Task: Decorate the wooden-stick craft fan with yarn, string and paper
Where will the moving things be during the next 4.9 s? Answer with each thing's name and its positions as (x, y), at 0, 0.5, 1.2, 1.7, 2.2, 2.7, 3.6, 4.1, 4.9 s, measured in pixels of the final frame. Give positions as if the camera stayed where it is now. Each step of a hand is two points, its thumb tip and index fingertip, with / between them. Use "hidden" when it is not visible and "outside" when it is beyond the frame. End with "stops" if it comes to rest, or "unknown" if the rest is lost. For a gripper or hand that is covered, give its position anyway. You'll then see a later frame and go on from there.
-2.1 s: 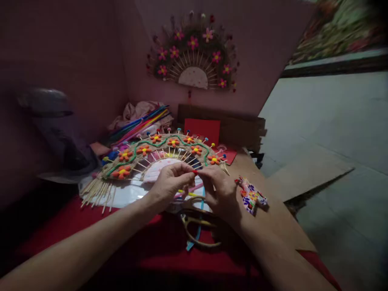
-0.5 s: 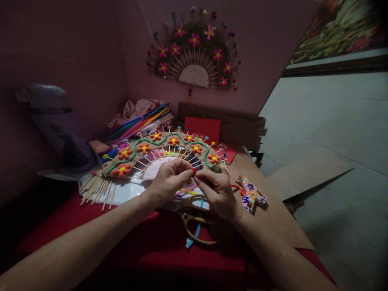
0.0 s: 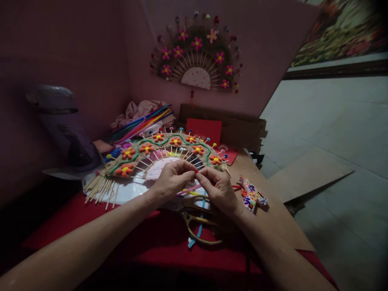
red pipe cleaner coil: (197, 171) (196, 174) (198, 174) (197, 174) (197, 173) (197, 182) (198, 173) stops
left hand: (199, 174)/(197, 173) (199, 176)/(198, 178) (196, 178)/(198, 178) (200, 174)/(198, 175) (199, 175)/(194, 175) (202, 186)/(196, 185) (201, 175)/(199, 176) (201, 175)/(199, 178) (199, 176)/(197, 179)

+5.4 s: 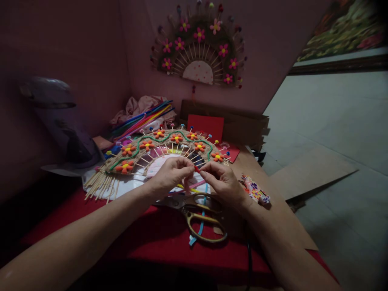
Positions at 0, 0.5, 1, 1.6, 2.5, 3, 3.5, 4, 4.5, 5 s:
red pipe cleaner coil: (197, 170) (201, 174) (199, 170) (199, 172) (198, 169) (197, 159) (197, 150) (196, 165) stops
left hand: (201, 169)/(195, 172) (203, 175)/(198, 177) (201, 170)/(198, 170) (196, 173)/(198, 177) (202, 169)/(199, 171) (190, 158)/(185, 160) (184, 154)/(179, 155) (199, 166)/(197, 169) (200, 169)/(197, 170) (202, 169)/(196, 176)
right hand: (200, 173)/(199, 177) (202, 169)/(205, 174) (200, 173)/(198, 178) (202, 176)/(199, 178) (202, 169)/(202, 177) (231, 151)/(214, 153) (208, 178)/(206, 187) (203, 171)/(197, 164) (204, 172)/(198, 172) (201, 176)/(197, 177)

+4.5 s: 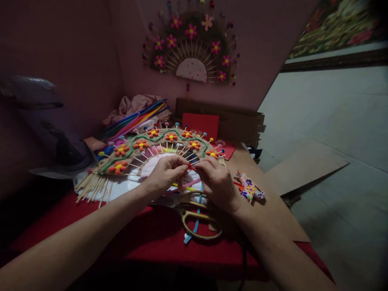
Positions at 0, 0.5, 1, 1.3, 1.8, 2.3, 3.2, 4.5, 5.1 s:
red pipe cleaner coil: (190, 167) (190, 166) (191, 177) (194, 175) (194, 174) (194, 172) (196, 172) (176, 127) (161, 124)
gold-handled scissors: (191, 210) (191, 210) (191, 210) (191, 210) (191, 210) (191, 210) (191, 210) (180, 209) (179, 210)
left hand: (193, 167)/(191, 169) (195, 168)/(190, 175) (194, 181)/(189, 185) (196, 176)/(191, 182) (199, 176)/(192, 181) (196, 173)/(193, 180) (194, 169)/(194, 178) (177, 152)/(170, 150) (171, 147)/(171, 143)
right hand: (198, 170)/(192, 170) (194, 174)/(191, 176) (196, 174)/(192, 177) (193, 170)/(196, 175) (195, 170)/(196, 175) (198, 170)/(196, 174) (203, 168)/(194, 171) (200, 212)/(197, 210) (197, 224)/(181, 206)

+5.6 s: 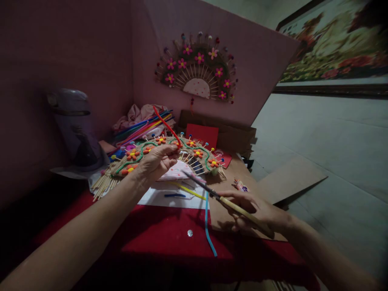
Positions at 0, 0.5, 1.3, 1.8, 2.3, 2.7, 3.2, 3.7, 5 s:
red pipe cleaner coil: (172, 132) (183, 139) (193, 144) (186, 155) (191, 162) (184, 152) (193, 162) (195, 168) (196, 174)
gold-handled scissors: (223, 200) (215, 192) (215, 193) (215, 197) (217, 194) (206, 212) (199, 201) stops
left hand: (176, 149)/(176, 146) (188, 158)/(187, 156) (196, 167)/(195, 166) (198, 171)/(198, 168) (191, 163)/(190, 160) (182, 155)/(182, 150) (194, 164)/(191, 163) (200, 170)/(194, 168) (197, 176)/(196, 180)
right hand: (233, 223)/(215, 197) (204, 195)/(207, 188) (206, 194)/(206, 189) (206, 198)/(208, 192) (203, 197)/(210, 193) (202, 225)/(204, 205) (199, 175)/(195, 176) (196, 172)/(195, 173) (198, 176)/(196, 181)

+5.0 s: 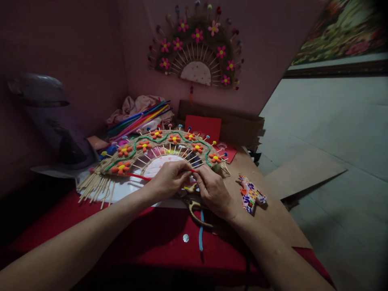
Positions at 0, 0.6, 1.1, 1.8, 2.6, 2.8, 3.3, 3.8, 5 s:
left hand: (194, 173)/(192, 178) (192, 175)/(186, 185) (193, 178)/(184, 189) (194, 174)/(189, 182) (191, 178)/(189, 184) (194, 172)/(190, 179) (195, 172)/(192, 176) (194, 173)/(189, 179) (198, 171)/(196, 178)
right hand: (195, 173)/(193, 179) (195, 177)/(193, 183) (194, 180)/(196, 188) (196, 174)/(199, 183) (196, 179)/(196, 186) (197, 174)/(197, 183) (195, 176)/(192, 180) (193, 178)/(192, 174) (197, 175)/(196, 176)

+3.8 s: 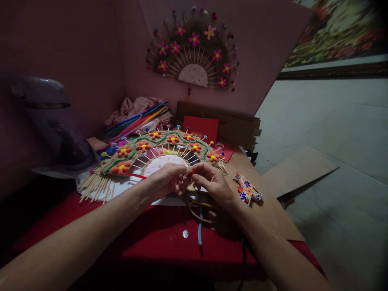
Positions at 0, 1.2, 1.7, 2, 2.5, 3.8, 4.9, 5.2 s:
red pipe cleaner coil: (190, 173) (194, 171) (193, 169) (193, 170) (194, 175) (192, 173) (248, 149) (262, 152)
left hand: (192, 171)/(188, 177) (197, 169)/(194, 177) (195, 173)/(193, 173) (196, 174)/(194, 173) (198, 176)/(194, 176) (197, 176)/(193, 176) (207, 179)/(207, 180) (242, 197)/(239, 186)
right hand: (191, 176)/(191, 173) (196, 173)/(194, 174) (199, 171)/(195, 171) (196, 173)/(194, 174) (196, 174)/(194, 176) (193, 175)/(193, 176) (248, 151)/(249, 151) (261, 152)/(263, 153)

